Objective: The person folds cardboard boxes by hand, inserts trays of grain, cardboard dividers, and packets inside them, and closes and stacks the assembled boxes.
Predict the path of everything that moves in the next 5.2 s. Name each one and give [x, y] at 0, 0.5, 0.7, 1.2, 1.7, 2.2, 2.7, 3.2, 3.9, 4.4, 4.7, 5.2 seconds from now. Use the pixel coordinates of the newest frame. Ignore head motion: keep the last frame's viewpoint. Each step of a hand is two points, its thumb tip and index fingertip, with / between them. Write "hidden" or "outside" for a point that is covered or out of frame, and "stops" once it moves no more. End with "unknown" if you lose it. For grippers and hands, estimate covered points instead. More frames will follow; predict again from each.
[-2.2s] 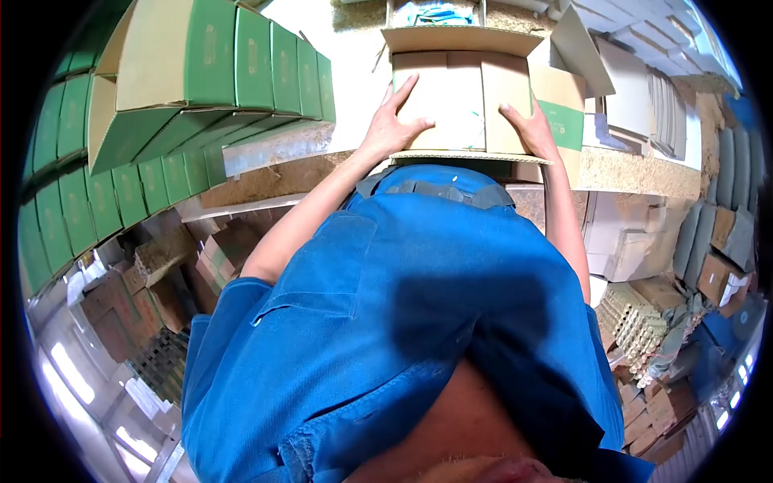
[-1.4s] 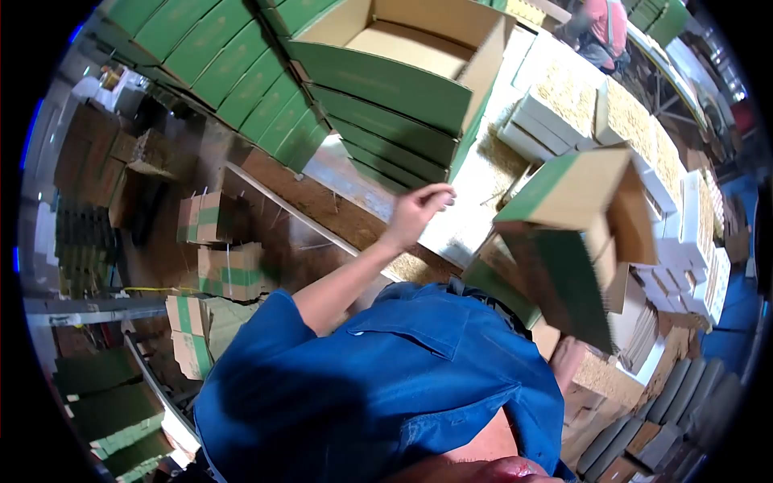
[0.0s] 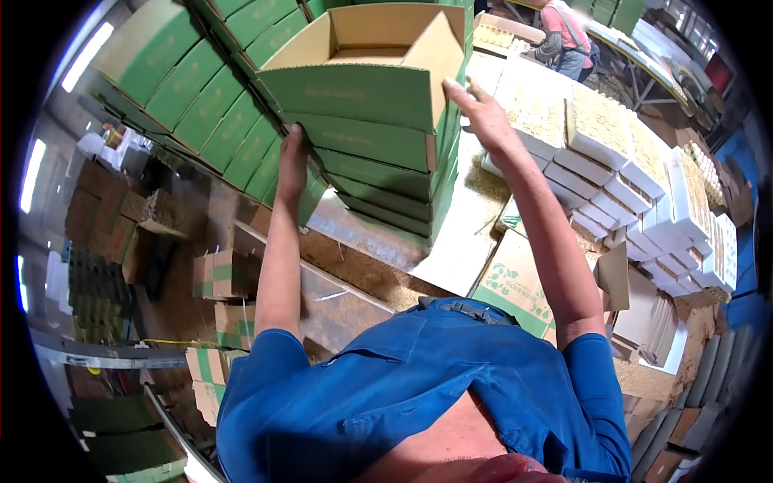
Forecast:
green and brown cardboard box: [368, 78] [364, 94] [369, 88] [368, 97] [369, 90] [366, 77] stops
green and brown cardboard box: [519, 284] [519, 284] [519, 284] [519, 284] [519, 284] [519, 284] [538, 298] [547, 296] [554, 310] [560, 318] [562, 315] [563, 322]
left hand: [292, 127]/[315, 127] [292, 136]/[311, 128] [296, 130]/[315, 126] [289, 136]/[307, 122] [292, 137]/[312, 126] [288, 181]/[306, 172] [491, 290]/[489, 273] [486, 281]/[488, 272] [513, 280]/[516, 279] [512, 305]/[529, 301] [512, 306]/[526, 301] [512, 325]/[526, 318]
right hand: [447, 85]/[471, 80] [421, 100]/[461, 90] [432, 100]/[466, 93] [444, 119]/[458, 115] [450, 124]/[457, 116] [539, 195]/[538, 182] [584, 321]/[600, 316] [608, 324]/[606, 324] [637, 302]/[637, 296] [635, 314]/[634, 307] [634, 313]/[635, 303] [640, 304]/[635, 297]

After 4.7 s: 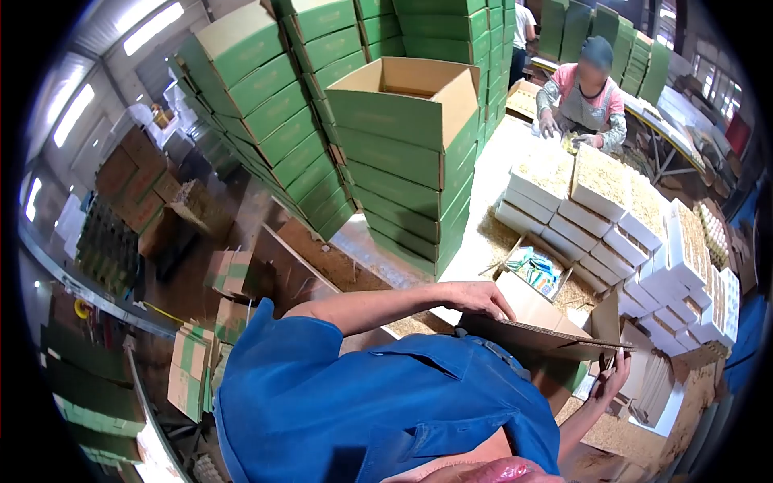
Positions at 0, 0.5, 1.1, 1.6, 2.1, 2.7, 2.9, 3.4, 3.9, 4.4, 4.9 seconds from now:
green and brown cardboard box: [546, 341] [544, 348] [547, 343] [545, 341] [548, 328] [548, 313] [549, 320] [543, 318] [542, 325] [556, 327] [550, 319]
left hand: [497, 319]/[512, 319] [495, 335]/[509, 334] [507, 343]/[523, 333] [527, 331]/[529, 328] [526, 276]/[529, 269] [544, 282]/[547, 270] [532, 326]/[529, 323] [516, 313]/[519, 297] [518, 307]/[521, 265] [519, 300]/[528, 285] [498, 259]/[489, 276]
right hand: [621, 350]/[622, 341] [628, 341]/[624, 338] [628, 338]/[626, 332] [629, 338]/[627, 330] [619, 351]/[625, 329] [598, 316]/[607, 309] [581, 323]/[585, 315] [585, 326]/[587, 319] [592, 329]/[588, 323] [530, 383]/[555, 364] [550, 378]/[574, 345]

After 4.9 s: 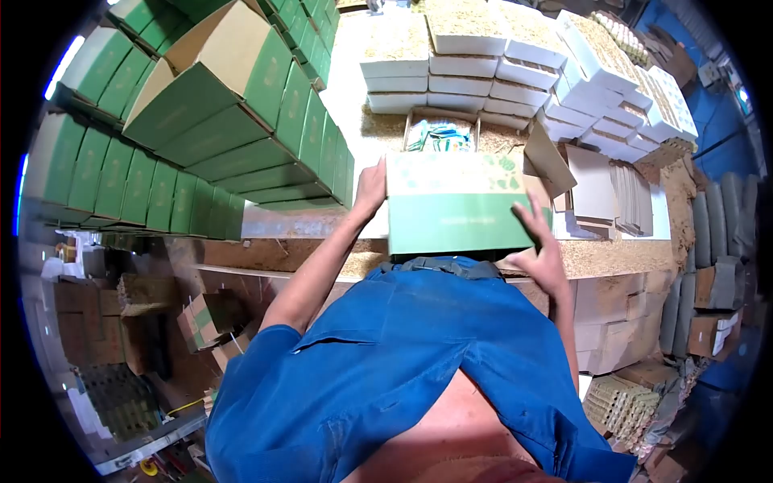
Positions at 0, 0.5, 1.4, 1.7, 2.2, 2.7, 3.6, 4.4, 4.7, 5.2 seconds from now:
green and brown cardboard box: [459, 203] [473, 196] [472, 193] [474, 195] [451, 194] [468, 227] [466, 188] [469, 187] [469, 197] [469, 197]
white foam tray of grain: [533, 36] [533, 36] [530, 28] [521, 21] [510, 185] [472, 180] [464, 200] stops
grey cardboard divider sheet: [548, 161] [548, 161] [548, 161] [548, 161] [548, 161] [548, 161] [548, 161] [577, 128] [543, 134] [501, 147]
left hand: [386, 156]/[390, 176] [414, 172]/[415, 184] [426, 182]/[407, 162] [427, 186]/[410, 166] [431, 175]/[422, 159] [419, 162]/[426, 165] [428, 166]/[422, 158] [431, 167]/[421, 154] [452, 148]/[440, 116] [439, 143]/[444, 140]
right hand: [509, 252]/[517, 205] [502, 158]/[519, 166] [533, 32]/[528, 44] [555, 49]/[539, 56] [573, 222]/[564, 213] [534, 207]/[532, 208] [568, 162]/[576, 151] [604, 152]/[599, 161] [596, 162]/[596, 169] [574, 167]/[557, 169]

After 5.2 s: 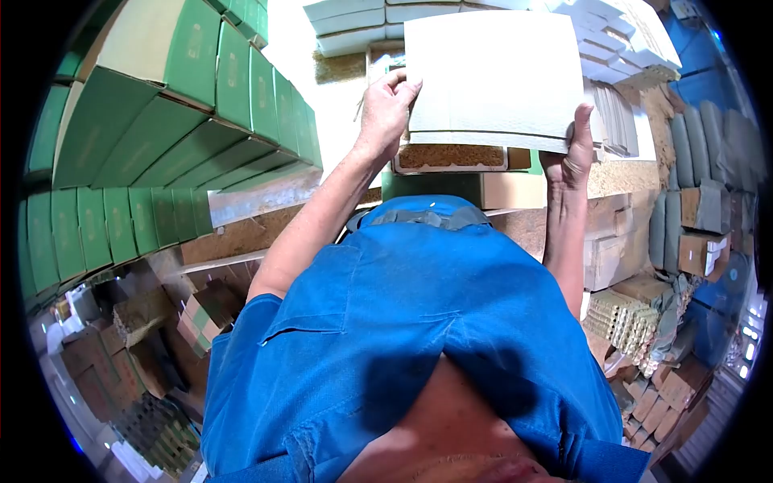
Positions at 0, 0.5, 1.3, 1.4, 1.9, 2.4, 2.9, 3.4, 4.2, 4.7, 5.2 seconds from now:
grey cardboard divider sheet: [493, 77] [511, 76] [468, 131] [468, 131] [461, 130] [455, 129] stops
grey cardboard divider sheet: [486, 140] [413, 85] [365, 114] [373, 109] [484, 92] [538, 77] [535, 69] [543, 75] [542, 91] stops
small colourful packet: hidden hidden hidden hidden hidden hidden hidden [384, 64] [380, 51] [450, 124] [450, 152]
left hand: [421, 79]/[425, 75] [396, 93]/[390, 89] [316, 168]/[317, 158] [322, 163]/[322, 153] [421, 127]/[417, 121] [382, 60]/[376, 54] [388, 70]/[377, 70] [382, 70]/[375, 72] [371, 58]/[368, 61] [440, 110]/[446, 87] [437, 154]/[457, 140]
right hand: [585, 101]/[562, 101] [608, 109]/[564, 86] [520, 129]/[537, 149] [509, 134]/[529, 151] [577, 114]/[563, 124] [559, 119]/[557, 118] [552, 121]/[551, 124] [571, 121]/[575, 123] [572, 129]/[584, 134] [561, 146]/[562, 139] [543, 134]/[540, 128]

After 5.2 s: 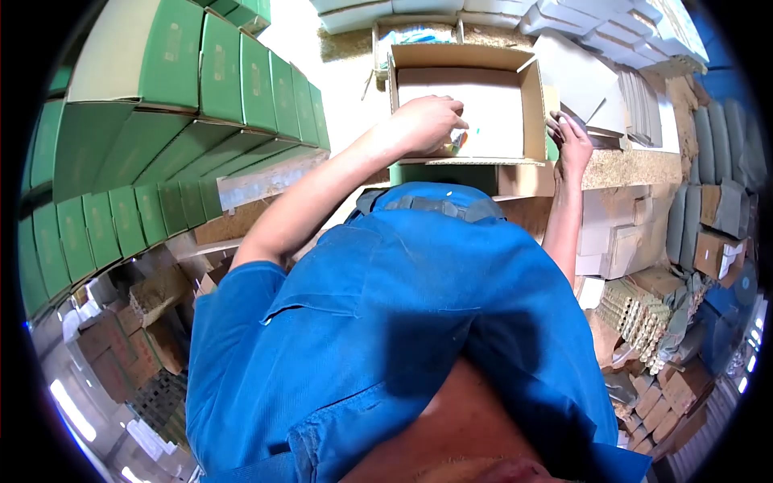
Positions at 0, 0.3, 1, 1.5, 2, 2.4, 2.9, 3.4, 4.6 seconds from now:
green and brown cardboard box: [127, 85] [127, 85] [127, 85] [127, 85] [127, 85] [127, 85] [127, 85] [127, 85] [171, 138]
green and brown cardboard box: [466, 104] [463, 101] [450, 114] [466, 30] hidden [71, 120] [52, 173] hidden [71, 136]
stack of green cardboard boxes: [242, 115] [242, 115] [242, 115] [242, 115] [242, 115] [242, 115] [242, 115] [242, 115] [237, 146]
left hand: [445, 138]/[467, 123] [403, 114]/[395, 92] [410, 134]/[395, 87] [216, 165]/[204, 143] [75, 185]/[84, 168] [83, 199]/[85, 181] [91, 192]/[98, 179] [87, 199]/[94, 177] [271, 156]/[266, 168]
right hand: [562, 120]/[559, 112] [526, 116]/[515, 111] [501, 121]/[508, 107] [533, 92]/[506, 82] unknown

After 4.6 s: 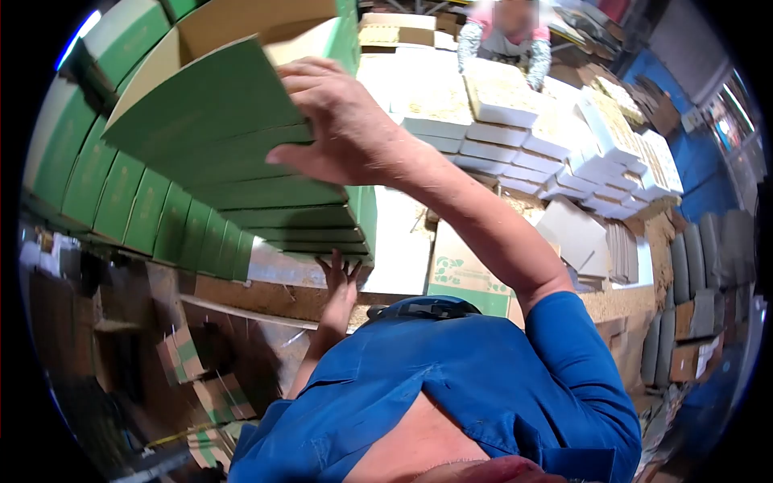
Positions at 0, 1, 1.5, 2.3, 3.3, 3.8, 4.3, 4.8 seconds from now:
green and brown cardboard box: [272, 187] [256, 104] [261, 81] [260, 73] [291, 82] stops
green and brown cardboard box: [230, 103] [221, 38] [233, 24] [235, 20] [265, 34] stops
flat green and brown cardboard box: [477, 278] [477, 278] [477, 278] [477, 278] [497, 274] [522, 260] [529, 261] [539, 265]
stack of green cardboard boxes: [308, 229] [282, 150] [285, 126] [281, 119] [350, 128] stops
left hand: [334, 252]/[317, 260] [317, 183]/[305, 187] [312, 161]/[305, 163] [302, 153]/[295, 161] [446, 263]/[442, 250] [447, 242]/[444, 229] [469, 236]/[471, 237] [478, 263]/[485, 259]
right hand: [279, 152]/[258, 118] [267, 70]/[252, 52] [266, 46]/[261, 31] [273, 29]/outside [549, 283]/[556, 282] [586, 262]/[590, 260] [594, 244]/[589, 249] [598, 251]/[595, 242]

